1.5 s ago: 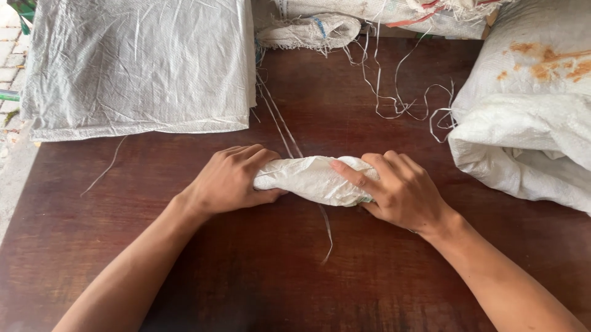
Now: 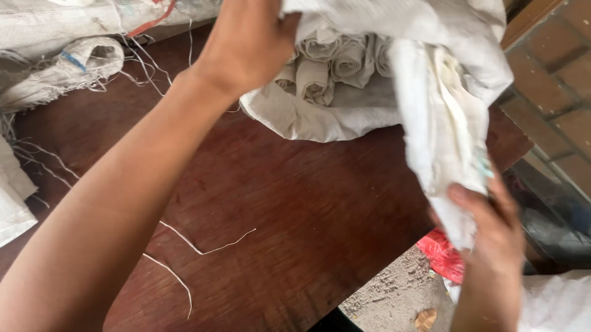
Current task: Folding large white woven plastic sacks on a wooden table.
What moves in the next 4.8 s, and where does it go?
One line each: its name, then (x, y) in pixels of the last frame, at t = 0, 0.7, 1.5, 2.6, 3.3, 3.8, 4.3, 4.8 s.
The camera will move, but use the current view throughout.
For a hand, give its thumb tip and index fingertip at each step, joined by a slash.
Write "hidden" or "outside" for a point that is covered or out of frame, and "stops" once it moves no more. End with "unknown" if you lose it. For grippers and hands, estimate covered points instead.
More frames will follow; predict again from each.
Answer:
large rust-stained white sack: (388, 46) (375, 50) (374, 51) (252, 92) stops
pair of loose white threads: (162, 238) (162, 238) (162, 238) (162, 238) (145, 222) (139, 228) (83, 262) (91, 136)
left hand: (290, 20)/outside (322, 111)/(339, 75) (304, 98)/(322, 61) (242, 182)/(227, 101) (10, 252)/outside (12, 248)/outside (13, 249)/outside (19, 246)/outside
right hand: (451, 193)/(457, 152) (344, 74)/(318, 65) (294, 100)/(305, 78) (292, 139)/(289, 117) (160, 241)/(153, 239) (163, 244)/(156, 242) outside (145, 248)/(123, 249)

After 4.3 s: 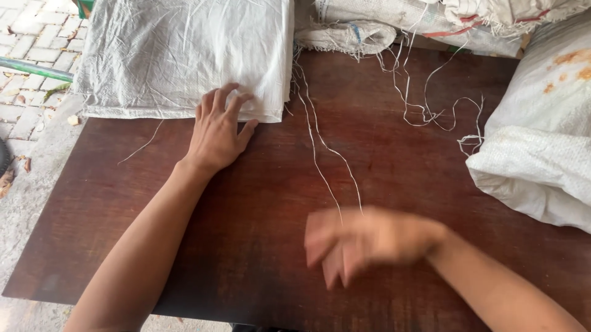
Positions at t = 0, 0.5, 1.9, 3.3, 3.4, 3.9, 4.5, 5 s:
flat white woven sack: (187, 52) (187, 52) (190, 49) (190, 48) (191, 48) (201, 54) (234, 72) (275, 82)
pair of loose white threads: (334, 166) (379, 86) stops
left hand: (254, 125)/(249, 96) (265, 126)/(270, 97) (245, 97)/(253, 86) (277, 127)/(269, 99) (277, 129)/(264, 95) (285, 139)/(285, 112) (318, 181)/(324, 133) (344, 244)/(360, 199)
right hand: (354, 256)/(318, 235) (346, 184)/(338, 174) (343, 195)/(337, 188) (343, 195)/(336, 188) (343, 195)/(337, 188) (343, 196)/(337, 188) (343, 196)/(338, 182) (385, 151)/(384, 129)

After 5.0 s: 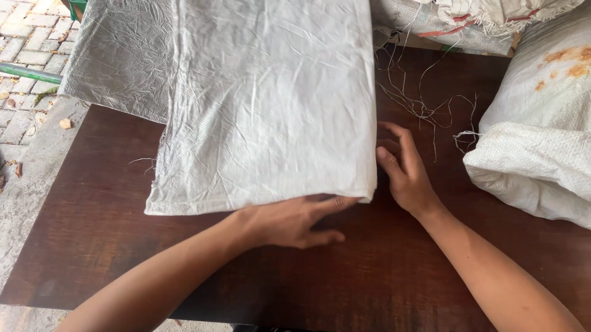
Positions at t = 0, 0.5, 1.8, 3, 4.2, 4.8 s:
flat white woven sack: (270, 83) (270, 81) (300, 158) (306, 160) (323, 105) (320, 109)
left hand: (342, 240)/(357, 196) (344, 251)/(355, 237) (268, 148)/(270, 127) (270, 152)/(272, 132) (249, 128)/(241, 132) (251, 129)/(220, 76)
right hand: (382, 148)/(379, 127) (364, 164)/(375, 125) (401, 170)/(392, 163) (399, 177)/(389, 163) (410, 136)/(415, 142) (382, 165)/(392, 133)

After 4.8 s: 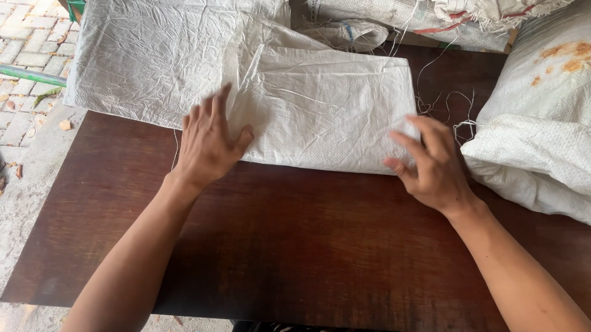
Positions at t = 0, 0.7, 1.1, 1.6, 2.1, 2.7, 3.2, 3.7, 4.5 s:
flat white woven sack: (321, 109) (331, 152) (332, 152) (331, 153) (329, 152) stops
left hand: (252, 129)/(221, 77) (259, 154)/(267, 156) (255, 136)/(261, 119) (249, 127)/(247, 124) (234, 112)/(244, 108) (244, 123)/(243, 119) (231, 112)/(241, 111) (248, 124)/(242, 110) (250, 119)/(247, 109)
right hand: (385, 164)/(394, 132) (379, 175)/(383, 159) (371, 184)/(359, 158) stops

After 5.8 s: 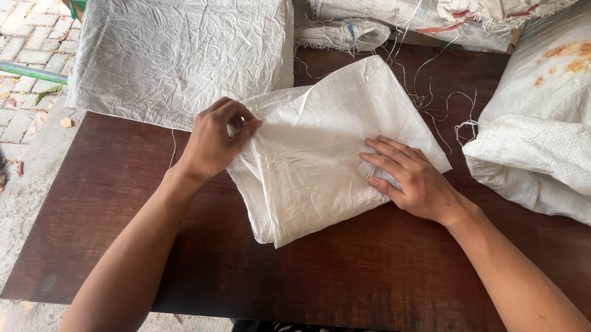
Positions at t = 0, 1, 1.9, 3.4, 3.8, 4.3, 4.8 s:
flat white woven sack: (329, 149) (321, 139) (334, 119) (355, 116) (354, 116) (358, 117) (353, 119)
left hand: (253, 122)/(253, 120) (230, 94)/(223, 86) (328, 208)/(335, 155) (303, 146)/(302, 141) (308, 161)/(307, 153) (303, 159)/(305, 141) (304, 153)/(289, 148)
right hand: (369, 184)/(362, 158) (366, 196)/(360, 162) (384, 152)/(386, 139) (369, 180)/(365, 162) (383, 167)/(374, 162) (439, 141)/(425, 150) (378, 171)/(383, 172)

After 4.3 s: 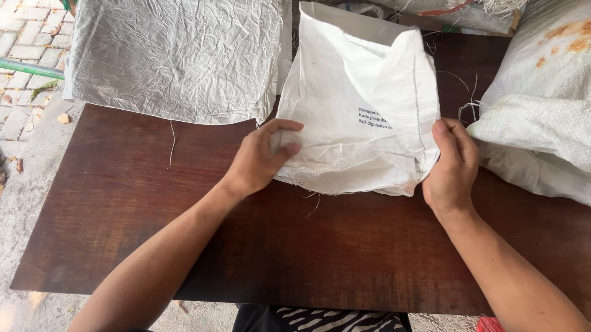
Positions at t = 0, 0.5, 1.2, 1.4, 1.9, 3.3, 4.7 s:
flat white woven sack: (356, 103) (351, 106) (353, 104) (352, 105) (354, 105) (347, 102) (343, 97)
left hand: (301, 147)/(302, 130) (302, 142)/(286, 137) (299, 147)/(299, 150) (306, 159)/(298, 163) (300, 135)/(294, 137) (296, 130)/(294, 142) (278, 120)/(278, 127)
right hand: (438, 126)/(424, 135) (377, 158)/(382, 159) (376, 155)/(375, 140) (386, 147)/(386, 132) (371, 162)/(371, 160) (371, 162)/(370, 159) (339, 193)/(334, 155)

